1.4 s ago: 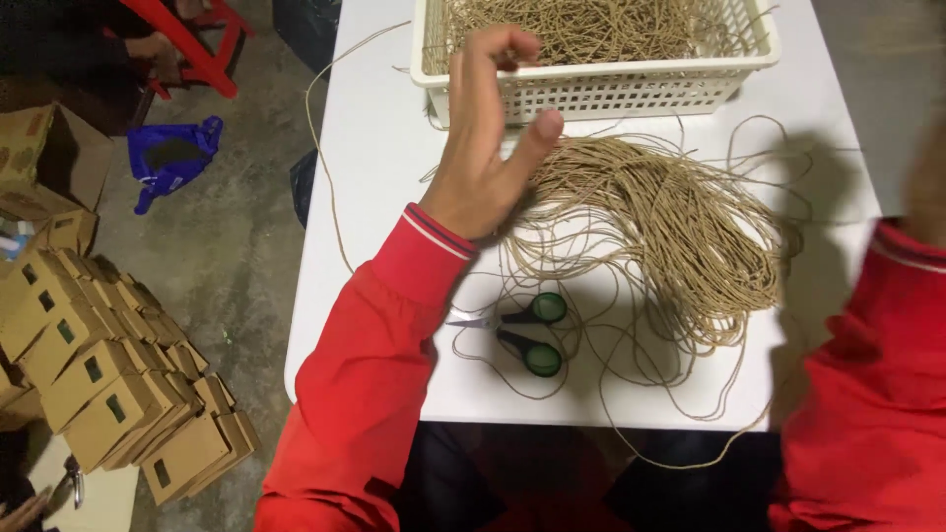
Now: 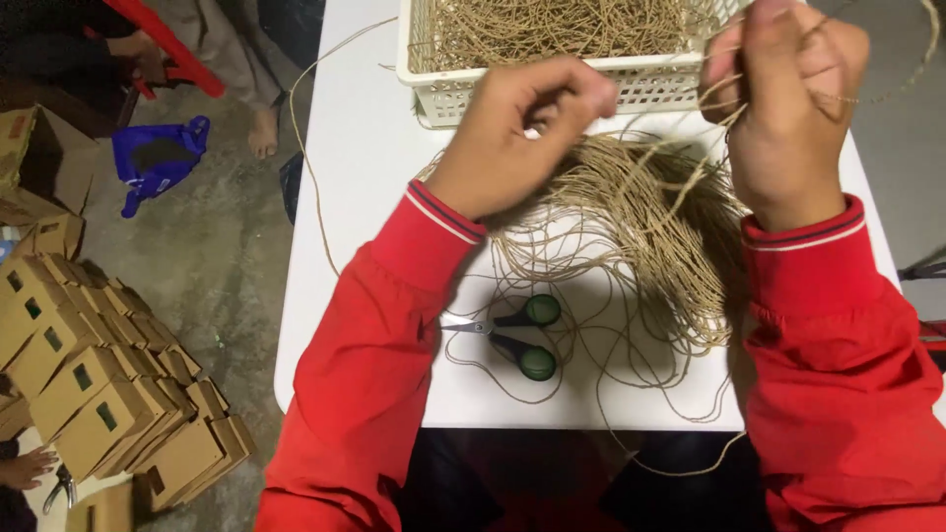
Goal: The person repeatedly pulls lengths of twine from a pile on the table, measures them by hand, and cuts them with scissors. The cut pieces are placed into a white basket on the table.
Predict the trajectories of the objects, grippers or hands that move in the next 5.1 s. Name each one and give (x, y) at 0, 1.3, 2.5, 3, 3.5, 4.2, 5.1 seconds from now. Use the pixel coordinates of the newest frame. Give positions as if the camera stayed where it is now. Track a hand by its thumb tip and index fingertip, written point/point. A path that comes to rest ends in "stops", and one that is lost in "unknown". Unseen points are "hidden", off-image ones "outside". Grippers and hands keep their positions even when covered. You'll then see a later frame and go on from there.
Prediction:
large hank of tan twine: (650, 214) (650, 214) (650, 214) (650, 214) (650, 214) (625, 214) (637, 215)
bunch of loose twine strands: (769, 100) (862, 73) (803, 53) (833, 73) (862, 93) (802, 133) (870, 70)
left hand: (610, 94)/(614, 119) (558, 89)/(562, 103) (588, 120)/(587, 93) (470, 58)/(501, 59) (530, 44)/(526, 73) (647, 129)/(510, 15) (552, 125)/(553, 149)
right hand: outside/(704, 82) outside/(864, 5) (855, 6)/(849, 64) unknown

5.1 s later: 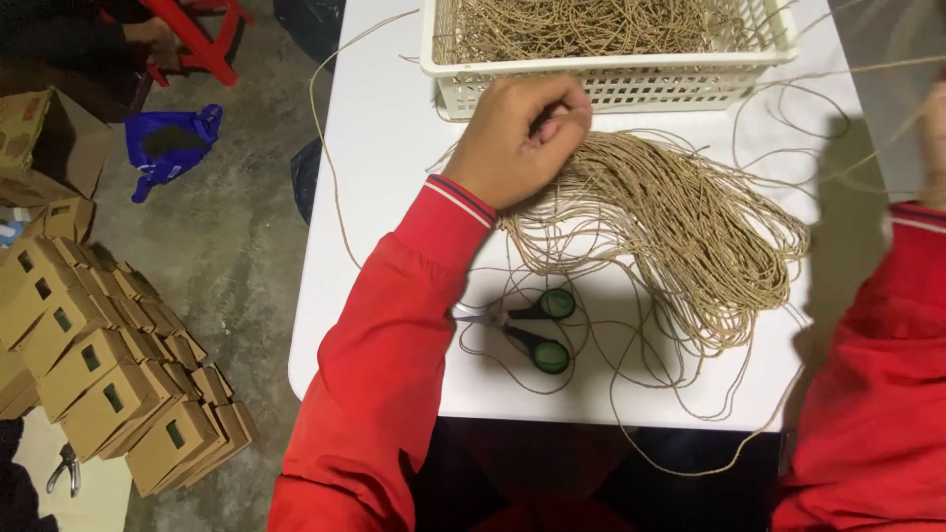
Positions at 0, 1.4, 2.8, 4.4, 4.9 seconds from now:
large hank of tan twine: (662, 207) (665, 209) (658, 189) (646, 189) (656, 188)
bunch of loose twine strands: (894, 71) (873, 55) (834, 97) hidden (831, 94)
left hand: (580, 114)/(580, 139) (604, 137)/(621, 94) (545, 100)/(561, 95) (586, 67)/(578, 95) (670, 134)/(648, 126)
right hand: (938, 59)/outside (934, 45)/(896, 47) (912, 25)/(868, 48) unknown

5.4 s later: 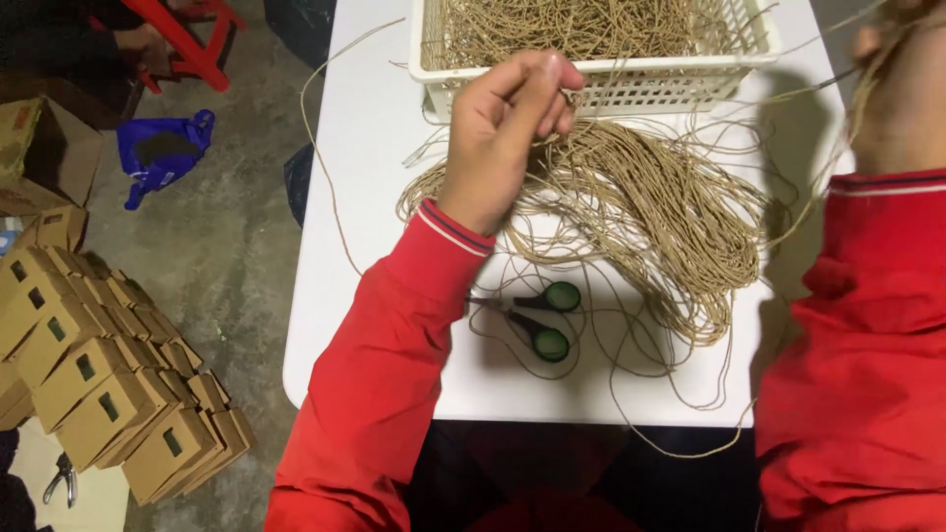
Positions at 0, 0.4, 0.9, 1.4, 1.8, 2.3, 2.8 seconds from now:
bunch of loose twine strands: (869, 74) (688, 114) (862, 79) (897, 102) (682, 122) (813, 100) (870, 100)
left hand: (553, 65)/(579, 85) (607, 99)/(625, 97) (617, 150)/(624, 143) (584, 137)/(613, 114) (616, 160)/(617, 87) (612, 168)/(616, 129) (595, 149)/(602, 125)
right hand: (909, 5)/(914, 10) (599, 87)/(589, 78) (913, 17)/(931, 55) (919, 17)/(917, 48) (639, 98)/(663, 113) (794, 21)/(809, 38) (944, 2)/(927, 17)

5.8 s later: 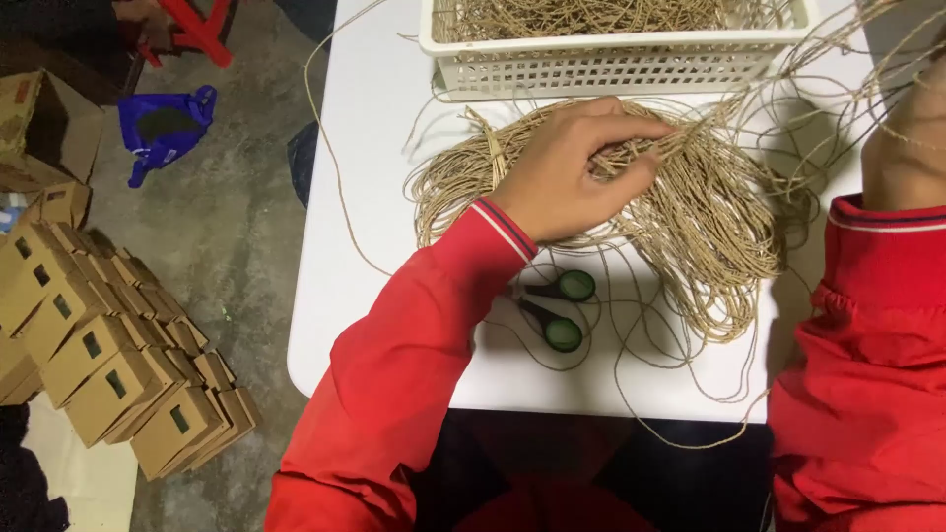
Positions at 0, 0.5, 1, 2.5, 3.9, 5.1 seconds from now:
bunch of loose twine strands: hidden (882, 73) (845, 83) (758, 120) (745, 118) (876, 84)
left hand: (653, 157)/(675, 130) (631, 108)/(655, 110) (626, 90)/(621, 81) (632, 121)/(632, 104) (640, 130)/(639, 133) (550, 53)/(582, 65)

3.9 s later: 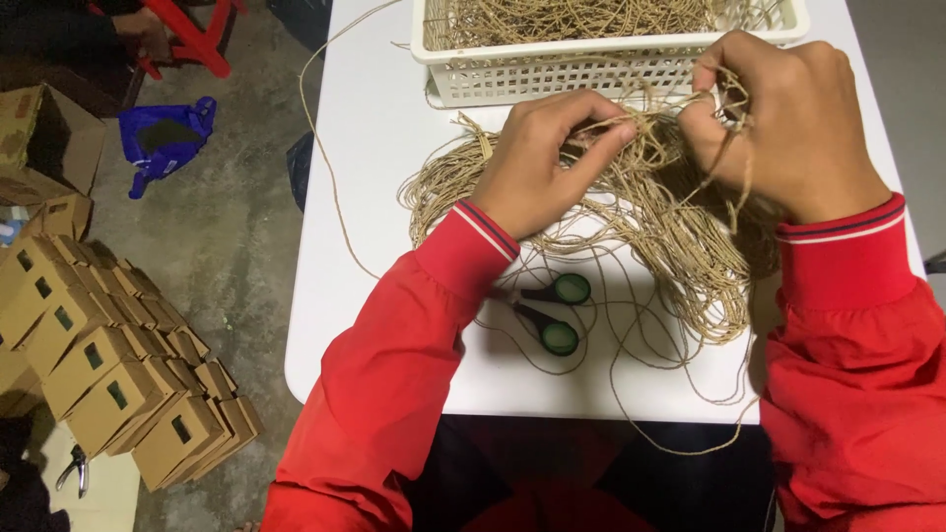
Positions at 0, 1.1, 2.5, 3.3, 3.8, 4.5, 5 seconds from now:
bunch of loose twine strands: (736, 118) (869, 82) (863, 81) (858, 96) (853, 95) (854, 95) (872, 90)
left hand: (631, 132)/(630, 134) (539, 57)/(573, 68) (553, 46)/(554, 91) (537, 75)/(561, 67) (567, 77)/(582, 50) (566, 60)/(577, 58) (528, 61)/(552, 70)
right hand: (709, 106)/(706, 92) (938, 44)/(938, 40) (781, 69)/(765, 90) (844, 32)/(856, 56) (873, 16)/(870, 47) (899, 18)/(921, 58) unknown

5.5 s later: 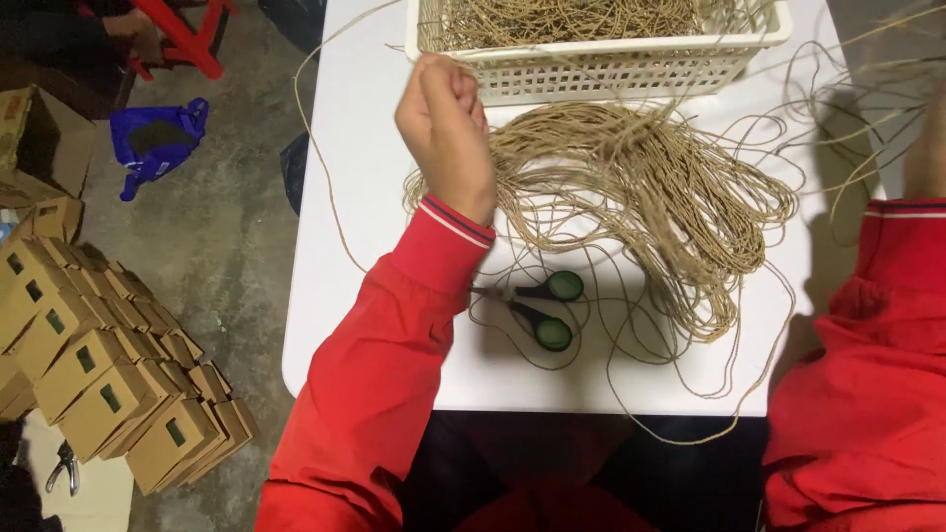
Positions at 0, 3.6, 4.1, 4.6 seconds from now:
bunch of loose twine strands: (872, 89) hidden (886, 149) (818, 150)
left hand: (442, 69)/(457, 99) (604, 122)/(587, 43) (683, 177)/(683, 157) (644, 131)/(654, 139)

